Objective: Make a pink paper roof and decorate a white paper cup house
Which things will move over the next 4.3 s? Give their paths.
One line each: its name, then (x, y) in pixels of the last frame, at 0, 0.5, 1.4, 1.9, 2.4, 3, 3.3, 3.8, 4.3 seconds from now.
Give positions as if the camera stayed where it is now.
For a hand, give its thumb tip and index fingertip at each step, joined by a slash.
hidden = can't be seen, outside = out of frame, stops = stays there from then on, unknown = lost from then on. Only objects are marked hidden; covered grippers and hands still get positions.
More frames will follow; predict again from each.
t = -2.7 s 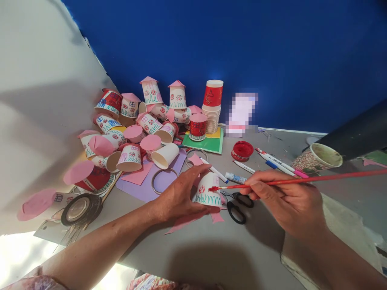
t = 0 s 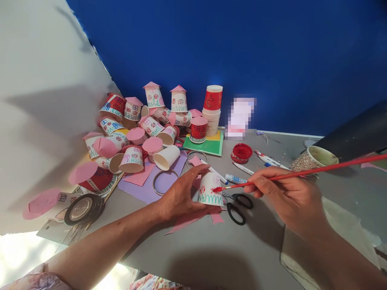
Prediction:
long red paintbrush: (299, 173) (301, 174) (303, 177) (305, 178) (308, 175) (319, 174) (320, 173) (321, 175) (344, 174)
left hand: (218, 212)/(210, 168) (217, 211)/(209, 168) (218, 211)/(210, 167) (218, 208)/(208, 165) (215, 204)/(208, 164) (215, 203)/(207, 164) (215, 203)/(206, 164) (214, 203)/(206, 163) (210, 204)/(207, 162)
right hand: (256, 173)/(252, 184) (257, 174)/(252, 181) (256, 176)/(251, 187) (257, 178)/(252, 187) (261, 173)/(256, 182) (265, 173)/(258, 181) (266, 173)/(259, 181) (267, 176)/(258, 182) (282, 169)/(270, 174)

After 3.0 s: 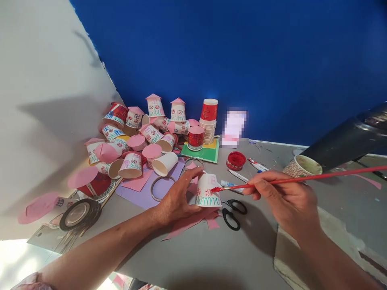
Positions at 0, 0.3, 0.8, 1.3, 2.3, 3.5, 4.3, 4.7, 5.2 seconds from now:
long red paintbrush: (299, 179) (300, 178) (300, 179) (317, 178) (304, 186) (306, 183) (308, 184) (310, 185) (312, 182)
right hand: (254, 178)/(250, 186) (256, 178)/(250, 186) (256, 181)/(250, 186) (269, 175)/(259, 179) (256, 183)/(248, 190) (256, 181)/(249, 190) (254, 182)/(248, 189) (254, 184)/(247, 191) (258, 179)/(250, 186)

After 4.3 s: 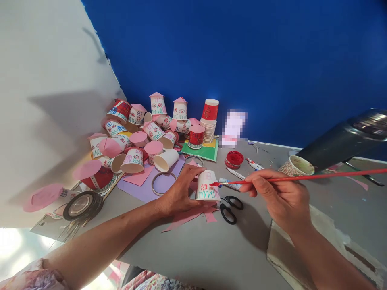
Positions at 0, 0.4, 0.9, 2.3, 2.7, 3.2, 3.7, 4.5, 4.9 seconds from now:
white paper cup with red flowers and green grass: (207, 186) (207, 185) (207, 186) (207, 186) (207, 186) (202, 179) (198, 175) (197, 175) (200, 180)
long red paintbrush: (299, 178) (300, 178) (302, 176) (303, 173) (306, 174) (321, 167) (287, 129) (272, 138) (272, 138)
left hand: (213, 208)/(208, 171) (211, 206)/(208, 170) (212, 207)/(208, 171) (210, 206)/(208, 171) (209, 206)/(208, 171) (204, 198)/(202, 164) (204, 191)/(197, 160) (201, 187)/(196, 159) (200, 200)/(201, 164)
right hand: (251, 176)/(245, 183) (251, 178)/(244, 185) (254, 174)/(247, 181) (254, 173)/(246, 180) (260, 170)/(251, 177) (273, 156)/(263, 161) (255, 138)/(253, 148) (241, 158)/(243, 162) (232, 196)/(233, 198)

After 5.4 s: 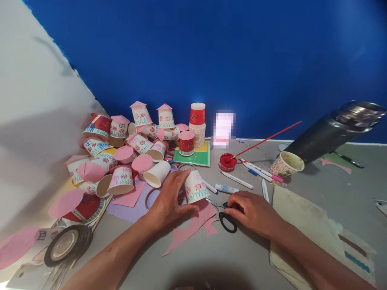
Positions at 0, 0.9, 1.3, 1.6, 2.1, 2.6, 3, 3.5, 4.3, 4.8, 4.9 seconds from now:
white paper cup with red flowers and green grass: (196, 187) (194, 187) (195, 188) (193, 185) (190, 185) (191, 186) (191, 185) (185, 179) (181, 185) (178, 189) (185, 194)
black-handled scissors: (223, 213) (229, 223) stops
white marker with pink end: (237, 180) (234, 176) (237, 175) (239, 175) (256, 186) (252, 176) (233, 180) (236, 181) (234, 184) stops
left hand: (196, 207)/(191, 171) (187, 197)/(194, 174) (184, 196)/(193, 173) (184, 197)/(187, 170) (189, 199)/(187, 171) (193, 200)/(187, 171) (193, 194)/(187, 169) (188, 188)/(178, 164) unknown
right hand: (226, 208)/(230, 211) (244, 181)/(243, 180) (243, 179)/(242, 181) (246, 182)/(244, 179) (259, 179)/(265, 186) (260, 170)/(250, 174) (241, 184)/(236, 182) (242, 184)/(237, 182) (261, 182)/(261, 186) (264, 196)/(268, 193) (264, 197)/(264, 188)

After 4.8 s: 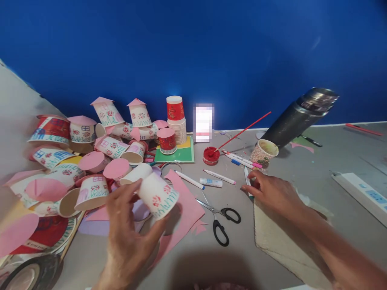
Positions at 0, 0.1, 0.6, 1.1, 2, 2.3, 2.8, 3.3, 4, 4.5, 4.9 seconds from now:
white paper cup with red flowers and green grass: (158, 196) (167, 200) (182, 194) (180, 197) (181, 199) stops
white marker with teal end: (248, 182) (249, 181) (250, 193) (222, 199) (212, 207) (214, 205) (213, 206) (214, 202) (214, 200) (213, 202) (214, 205)
left hand: (161, 206)/(142, 181) (169, 211)/(154, 185) (180, 211)/(181, 177) (182, 212)/(181, 183) (184, 212)/(183, 184) (183, 213)/(183, 183) (182, 212)/(183, 184) (181, 212)/(182, 183) (180, 214)/(184, 183) (184, 213)/(186, 183) (184, 214)/(186, 183)
right hand: (246, 186)/(250, 182) (246, 186)/(246, 177) (243, 198)/(236, 188) (212, 198)/(211, 198) (204, 204)/(201, 205) (205, 204)/(203, 205) (205, 205)/(203, 207) (206, 200)/(204, 202) (206, 199)/(204, 199) (206, 201)/(203, 201) (205, 203)/(202, 203)

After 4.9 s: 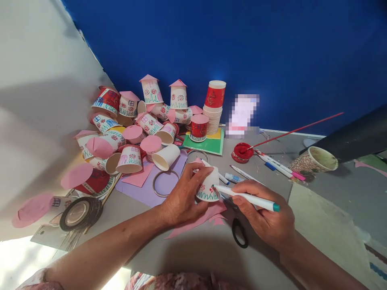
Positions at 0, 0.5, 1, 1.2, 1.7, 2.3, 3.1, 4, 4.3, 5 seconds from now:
white marker with teal end: (247, 198) (243, 202) (243, 207) (242, 206) (246, 207) (245, 206) (249, 205) (258, 197) (256, 196) (250, 194)
right hand: (235, 193)/(230, 193) (232, 198)/(228, 197) (231, 204)/(227, 204) (231, 203)/(226, 202) (235, 202)/(230, 203) (234, 201)/(230, 202) (235, 199)/(231, 201) (248, 191)/(243, 191) (245, 191)/(240, 191) (241, 190)/(237, 191)

